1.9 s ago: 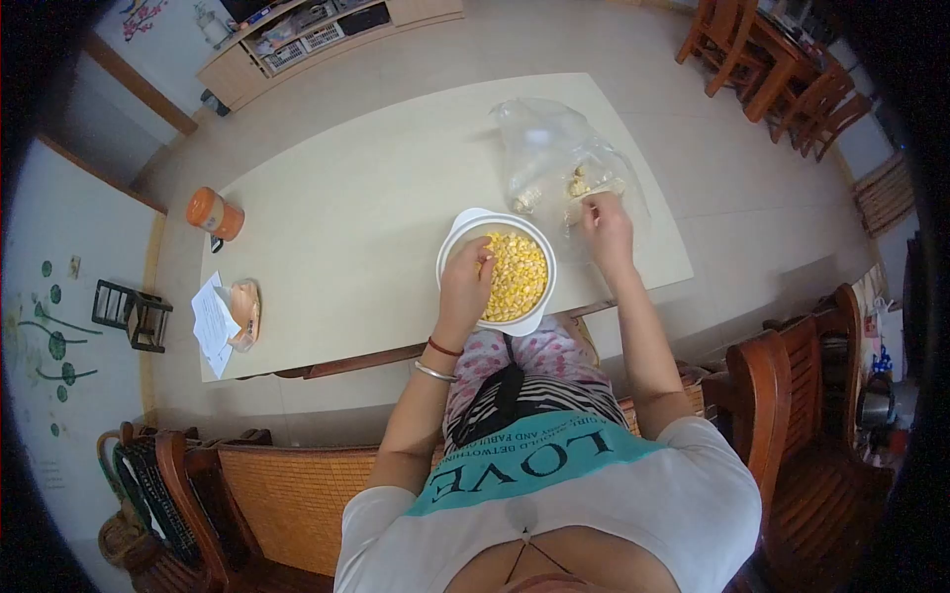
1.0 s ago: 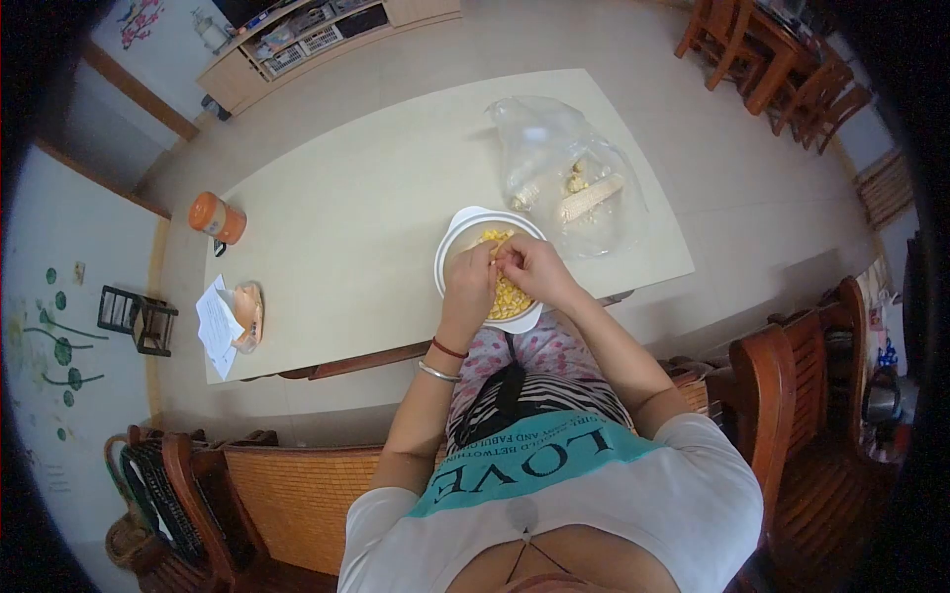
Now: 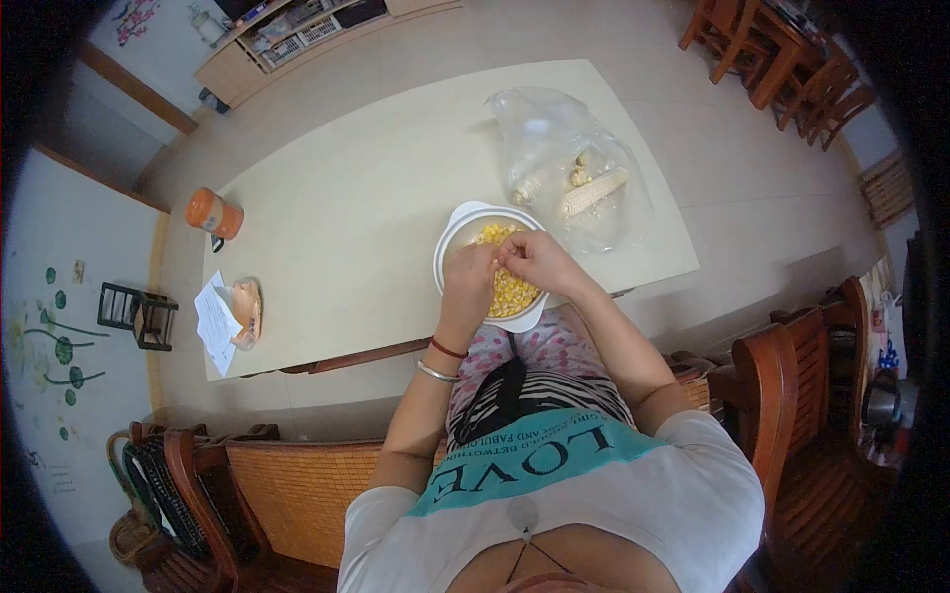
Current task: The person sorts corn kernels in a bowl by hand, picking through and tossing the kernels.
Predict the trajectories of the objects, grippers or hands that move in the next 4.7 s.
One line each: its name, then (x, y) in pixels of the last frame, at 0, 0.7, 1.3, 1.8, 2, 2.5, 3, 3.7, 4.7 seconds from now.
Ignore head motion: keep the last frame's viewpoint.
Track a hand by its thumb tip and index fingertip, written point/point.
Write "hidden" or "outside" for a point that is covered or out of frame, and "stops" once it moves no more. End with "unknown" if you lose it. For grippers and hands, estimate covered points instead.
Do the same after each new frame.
yellow corn kernels: (509, 291) (509, 291) (509, 291) (509, 291) (509, 291) (509, 291) (509, 291) (509, 291) (498, 272)
left hand: (499, 262)/(496, 252) (497, 264)/(493, 253) (501, 264)/(491, 256) (498, 264)/(490, 255) (497, 264)/(489, 255) (501, 265)/(491, 255) (508, 266)/(503, 254) (467, 230)/(470, 219) (451, 232)/(463, 206)
right hand: (502, 257)/(508, 264) (504, 260)/(504, 264) (506, 261)/(505, 265) (506, 260)/(505, 266) (504, 260)/(504, 262) (508, 261)/(512, 257) (514, 264)/(517, 259) (607, 191)/(607, 193) (463, 288)/(460, 282)

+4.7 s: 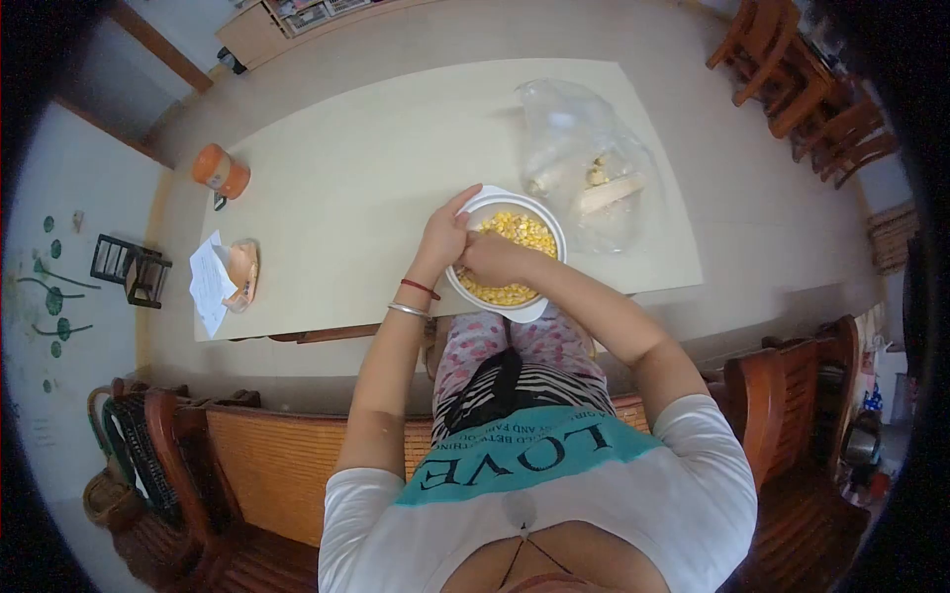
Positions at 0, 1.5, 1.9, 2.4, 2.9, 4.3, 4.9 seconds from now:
left hand: (465, 214)/(479, 189) (472, 230)/(478, 221) (478, 256)/(473, 260) (471, 266)/(469, 268) (497, 231)/(496, 223) stops
right hand: (468, 273)/(466, 266) (511, 244)/(510, 238) (511, 243)/(512, 240) (513, 242)/(514, 237) (511, 240)/(500, 222) (503, 225)/(499, 231) (505, 230)/(503, 236)

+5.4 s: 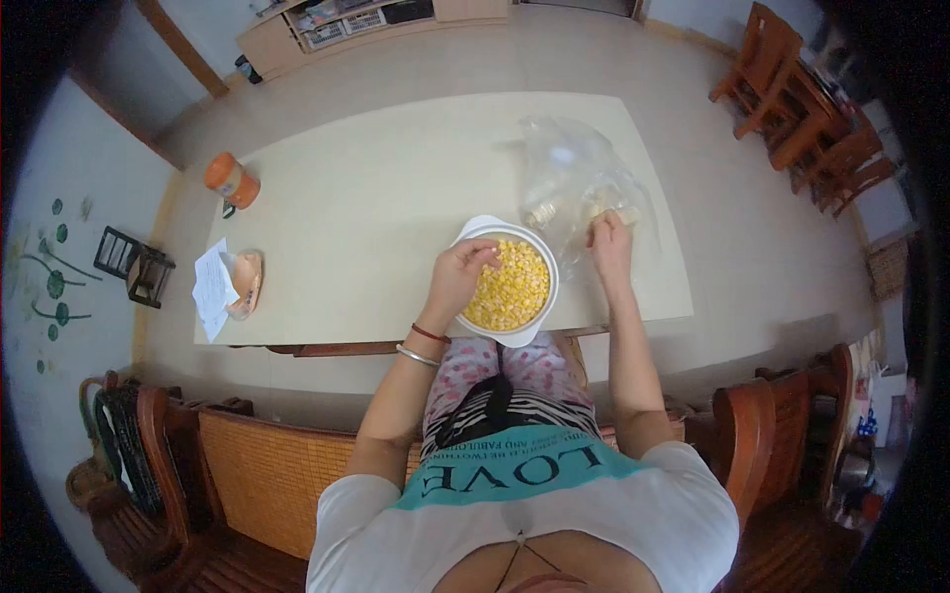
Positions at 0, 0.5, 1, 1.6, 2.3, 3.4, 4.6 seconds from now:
left hand: (490, 254)/(496, 249) (490, 254)/(493, 249) (492, 256)/(498, 249) (494, 262)/(504, 255) (494, 265)/(501, 257) (480, 252)/(486, 240) (470, 240)/(479, 212)
right hand: (598, 223)/(593, 229) (615, 224)/(618, 222) (509, 256)/(508, 253) (509, 262)/(509, 263) (508, 262)/(506, 265) (605, 217)/(597, 222) (495, 296)/(496, 291)

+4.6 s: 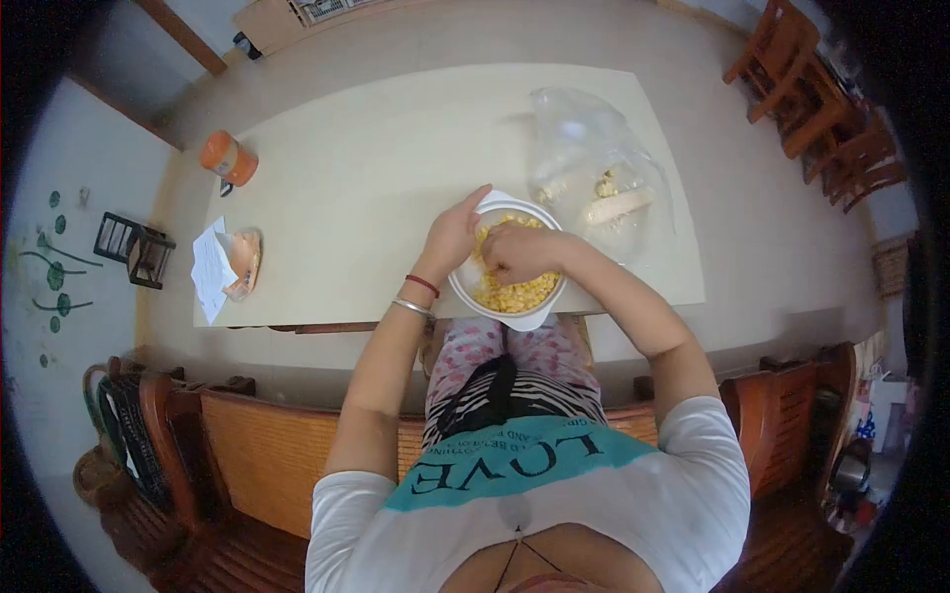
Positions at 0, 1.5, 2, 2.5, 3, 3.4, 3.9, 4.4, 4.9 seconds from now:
yellow corn kernels: (514, 274) (495, 278) (507, 270) (481, 276) (478, 278) (485, 281) (499, 281) stops
right hand: (503, 277)/(504, 271) (510, 240)/(503, 231) (478, 284)/(480, 272) (515, 296)/(510, 284) (518, 269)/(516, 257) (499, 239)/(496, 234) (470, 277)/(473, 271) (479, 268)/(481, 277) (502, 283)/(490, 285)

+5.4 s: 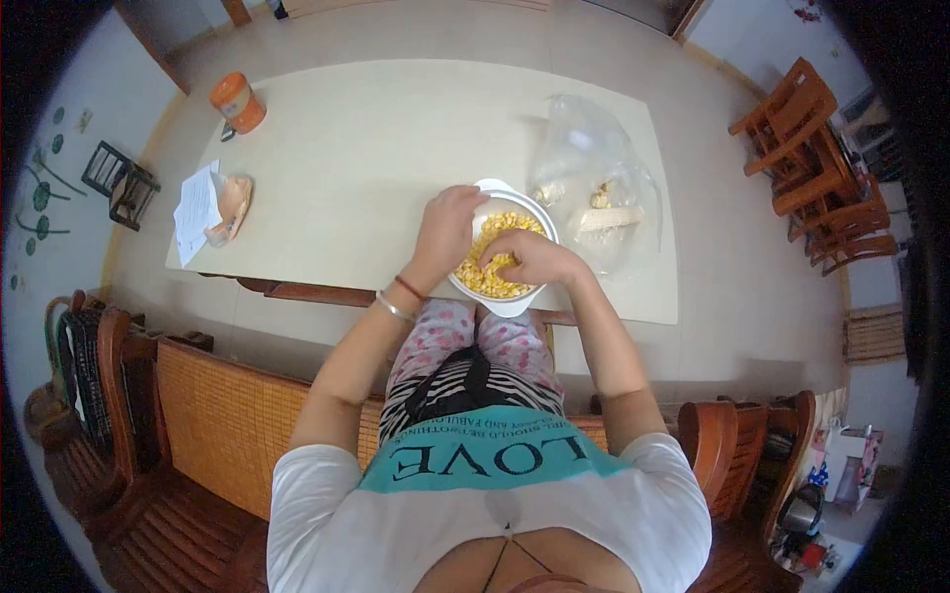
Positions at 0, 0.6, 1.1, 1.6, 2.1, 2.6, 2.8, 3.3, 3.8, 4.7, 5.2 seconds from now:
yellow corn kernels: (497, 258) (504, 261) (505, 263) (505, 264) (508, 284) (494, 260) (495, 265) (496, 263) (502, 262) stops
left hand: (469, 211)/(484, 195) (486, 261)/(485, 257) (491, 268)/(490, 258) (503, 229)/(502, 225) (616, 206)/(616, 205) (482, 199)/(486, 195) (475, 212)/(487, 199) (458, 207)/(479, 193) (458, 206)/(479, 195) (463, 222)/(474, 216) (462, 222)/(474, 216)
right hand: (505, 273)/(484, 265) (507, 271)/(487, 260) (504, 269)/(487, 261) (507, 271)/(488, 265) (496, 274)/(492, 236) (499, 269)/(487, 267) (491, 237)/(481, 234) (449, 264)/(444, 259) (490, 251)/(488, 264) (501, 246)/(497, 260) (510, 259)/(497, 263)

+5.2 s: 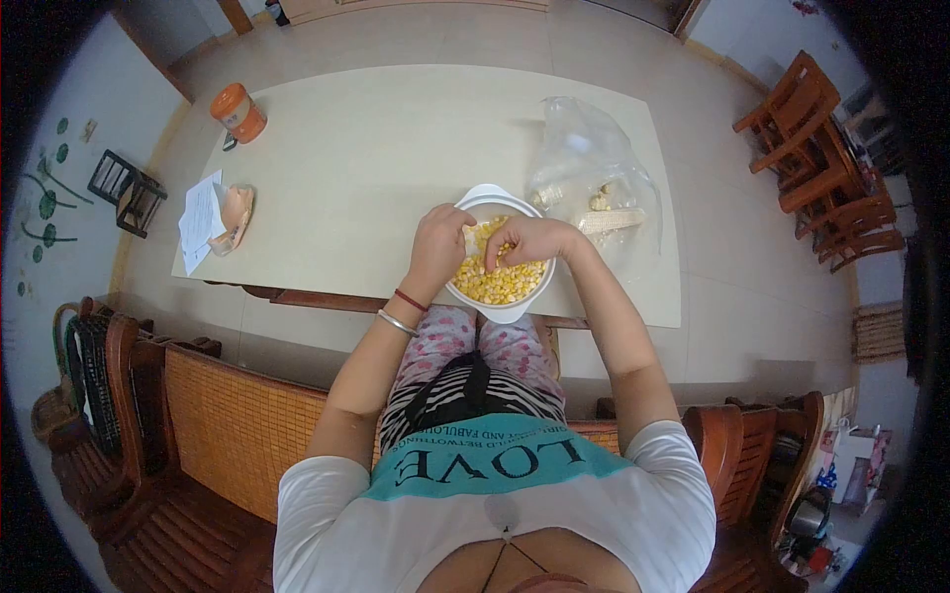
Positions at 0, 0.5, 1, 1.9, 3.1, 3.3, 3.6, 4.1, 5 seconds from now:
left hand: (457, 229)/(468, 223) (471, 231)/(476, 225) (494, 255)/(485, 240) (490, 235)/(487, 224) (494, 233)/(488, 223) (487, 231)/(488, 224) (492, 267)/(498, 261) (489, 232)/(487, 224) (491, 233)/(487, 227)
right hand: (506, 265)/(493, 269) (505, 250)/(497, 255) (502, 249)/(497, 252) (499, 235)/(495, 235) (499, 232)/(493, 233) (499, 218)/(493, 211) (518, 211)/(509, 200) (502, 232)/(496, 229) (500, 237)/(499, 235)

